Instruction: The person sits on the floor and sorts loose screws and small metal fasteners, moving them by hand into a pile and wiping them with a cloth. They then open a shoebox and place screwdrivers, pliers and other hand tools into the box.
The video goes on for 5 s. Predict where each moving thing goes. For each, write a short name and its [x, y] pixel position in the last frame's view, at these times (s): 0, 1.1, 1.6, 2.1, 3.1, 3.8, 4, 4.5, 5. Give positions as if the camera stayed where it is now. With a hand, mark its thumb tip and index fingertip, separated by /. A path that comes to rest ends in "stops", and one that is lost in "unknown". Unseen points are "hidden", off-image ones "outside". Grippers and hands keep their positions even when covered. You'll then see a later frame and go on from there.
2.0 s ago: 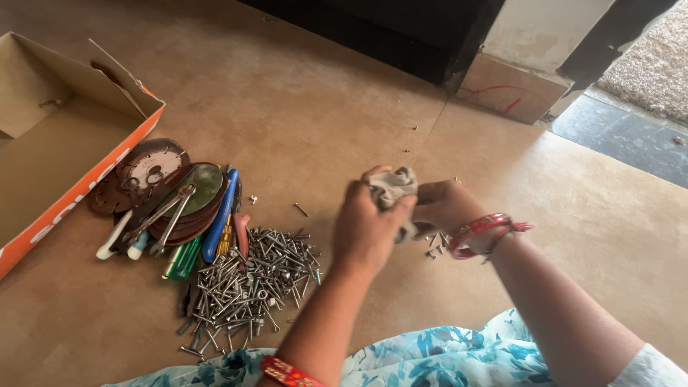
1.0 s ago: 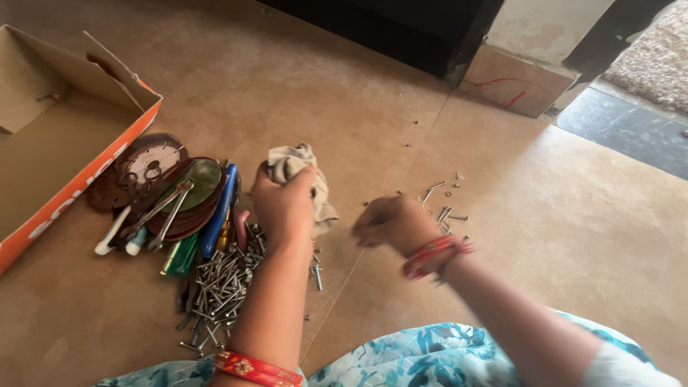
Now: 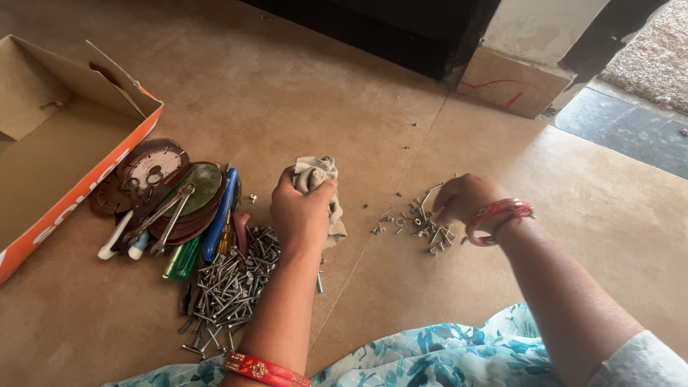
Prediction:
crumpled beige cloth: [318, 181] [394, 201] [358, 203] [309, 177] [384, 190] [384, 200] [384, 200] [384, 201] [378, 194]
left hand: [332, 179]/[319, 170] [397, 216]/[396, 187] [379, 203]/[374, 181] [323, 189]/[312, 177] [402, 203]/[373, 187] [400, 212]/[369, 193] [401, 211]/[369, 189] [400, 214]/[375, 193] [398, 202]/[377, 184]
right hand: [439, 223]/[436, 211] [398, 203]/[393, 195] [382, 198]/[381, 198] [343, 247]/[338, 234] [457, 236]/[461, 231] [442, 236]/[447, 222] [442, 233]/[444, 227] [433, 216]/[446, 220] [440, 191]/[439, 189]

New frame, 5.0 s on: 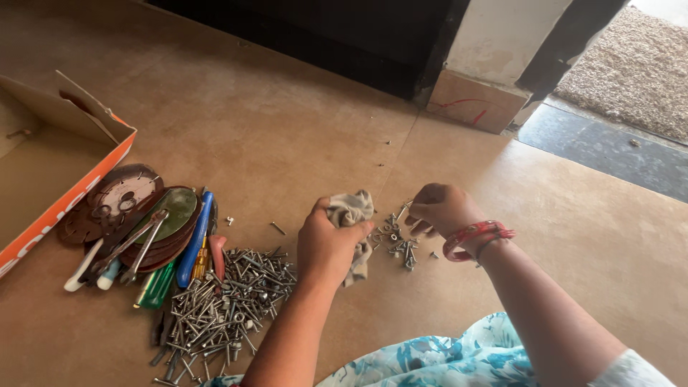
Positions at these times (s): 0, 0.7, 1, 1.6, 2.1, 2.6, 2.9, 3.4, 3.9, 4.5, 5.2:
crumpled beige cloth: [351, 214] [373, 206] [281, 189] [280, 189] [297, 196] [359, 199] [318, 209] [309, 214] [351, 201] [279, 191] [300, 196]
left hand: [370, 222]/[350, 204] [369, 216]/[353, 187] [289, 193]/[275, 175] [293, 192]/[277, 177] [309, 202]/[292, 187] [378, 195]/[359, 178] [322, 204]/[311, 197] [310, 189]/[311, 190] [370, 216]/[357, 177] [295, 200]/[284, 177] [314, 210]/[298, 191]
right hand: [412, 209]/[412, 206] [369, 222]/[367, 192] [359, 228]/[352, 219] [392, 214]/[383, 196] [410, 212]/[416, 207] [368, 213]/[364, 200] [347, 238]/[335, 189] [360, 209]/[349, 188] [361, 204]/[355, 192] [322, 252]/[322, 256] [422, 246]/[418, 239]

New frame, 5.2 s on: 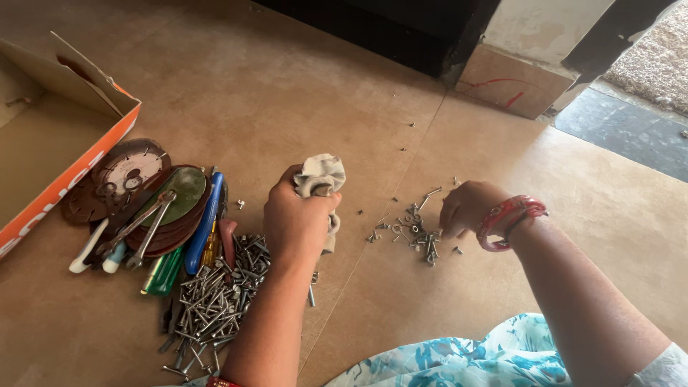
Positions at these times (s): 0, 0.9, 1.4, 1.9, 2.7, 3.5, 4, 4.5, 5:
crumpled beige cloth: [321, 178] [334, 183] [348, 186] [403, 209] [327, 218] [316, 241] [265, 211] [317, 226] [340, 247]
left hand: [336, 194]/[319, 172] [349, 200]/[333, 179] [364, 206]/[348, 182] [400, 233]/[409, 186] [323, 237]/[322, 192] [296, 250]/[320, 219] [250, 216]/[258, 189] [310, 228]/[316, 210] [329, 248]/[341, 233]
right hand: [449, 237]/[445, 230] [454, 229]/[452, 219] [455, 211]/[466, 212] [404, 213]/[398, 208] [324, 210]/[321, 205] [315, 228]/[311, 207] [298, 260]/[287, 230] [440, 244]/[450, 242] [424, 238]/[440, 248]

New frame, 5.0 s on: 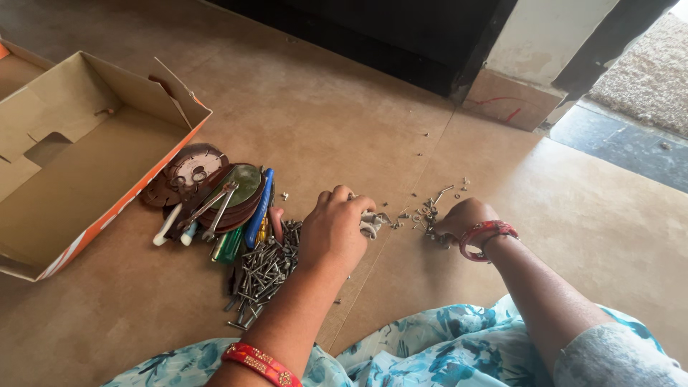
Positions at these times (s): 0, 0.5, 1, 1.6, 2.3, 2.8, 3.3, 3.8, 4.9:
crumpled beige cloth: [371, 224] [368, 224] [392, 218] [375, 188] [337, 200] [327, 181] [351, 199] stops
bunch of small screws: [442, 236] [433, 225] hidden hidden [394, 212] [337, 224] hidden hidden hidden
left hand: [362, 225]/[371, 212] [358, 226]/[370, 211] [377, 217]/[392, 196] [359, 200]/[368, 168] [337, 203]/[338, 194] [312, 189]/[321, 168] [335, 205]/[351, 184] stops
right hand: [435, 228]/[450, 236] [429, 219]/[441, 226] [399, 217]/[391, 217] [390, 202]/[381, 196] [393, 203]/[386, 203] [351, 216]/[328, 215] [441, 202]/[434, 185] [441, 196]/[440, 191] [426, 204]/[426, 202]

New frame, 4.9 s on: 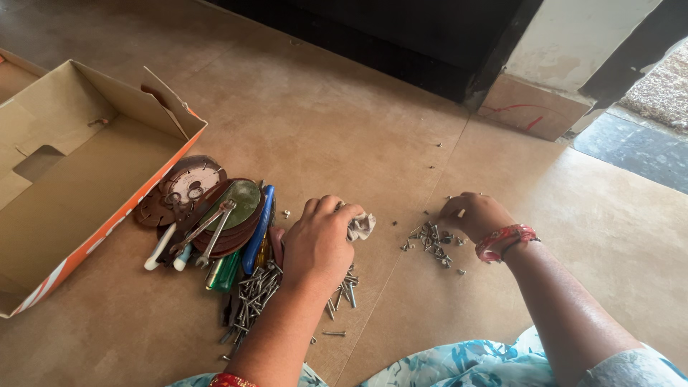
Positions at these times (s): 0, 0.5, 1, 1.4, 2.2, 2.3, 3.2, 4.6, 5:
crumpled beige cloth: [361, 226] [363, 225] [353, 212] [346, 207] [387, 221] [388, 222] [323, 199] [385, 201] [334, 199]
pinch of small screws: hidden [438, 230] [397, 223] [389, 207] hidden hidden [333, 263] hidden hidden
left hand: [339, 236]/[357, 212] [341, 236]/[359, 210] [349, 237]/[357, 200] [354, 209]/[346, 186] [372, 231]/[376, 195] [376, 241]/[382, 192] [317, 212]/[308, 179] [406, 213]/[388, 176] [346, 194]/[333, 191]
right hand: [441, 225]/[441, 223] [437, 222]/[439, 221] [405, 231]/[394, 188] [393, 222]/[382, 196] [387, 224]/[379, 211] [387, 224]/[380, 210] [343, 271]/[332, 256] [396, 230]/[393, 200] [356, 245]/[349, 190]

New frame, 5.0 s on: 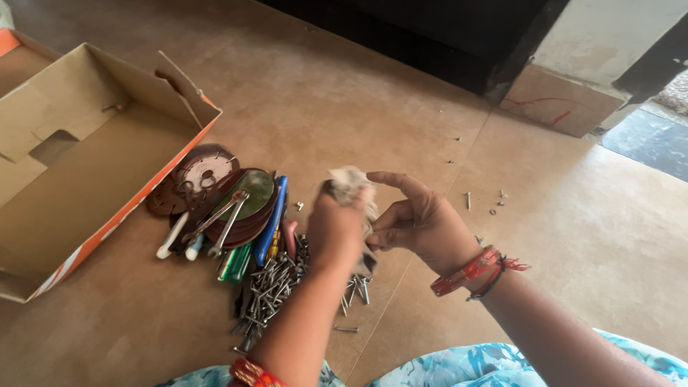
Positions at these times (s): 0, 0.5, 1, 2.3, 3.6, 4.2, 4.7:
crumpled beige cloth: [351, 190] [314, 162] [359, 182] [319, 166] [372, 186] [377, 192] [422, 206]
left hand: [364, 185]/[351, 182] [323, 152]/[309, 150] [371, 188]/[340, 170] [328, 158]/[311, 163] [382, 187]/[367, 184] [388, 194]/[373, 190] [433, 211]/[422, 174]
right hand: [375, 238]/[368, 180] [351, 258]/[342, 236] [479, 246]/[474, 231] [362, 258]/[353, 241] [456, 234]/[453, 232] [454, 226]/[451, 221] [423, 221]/[426, 195]

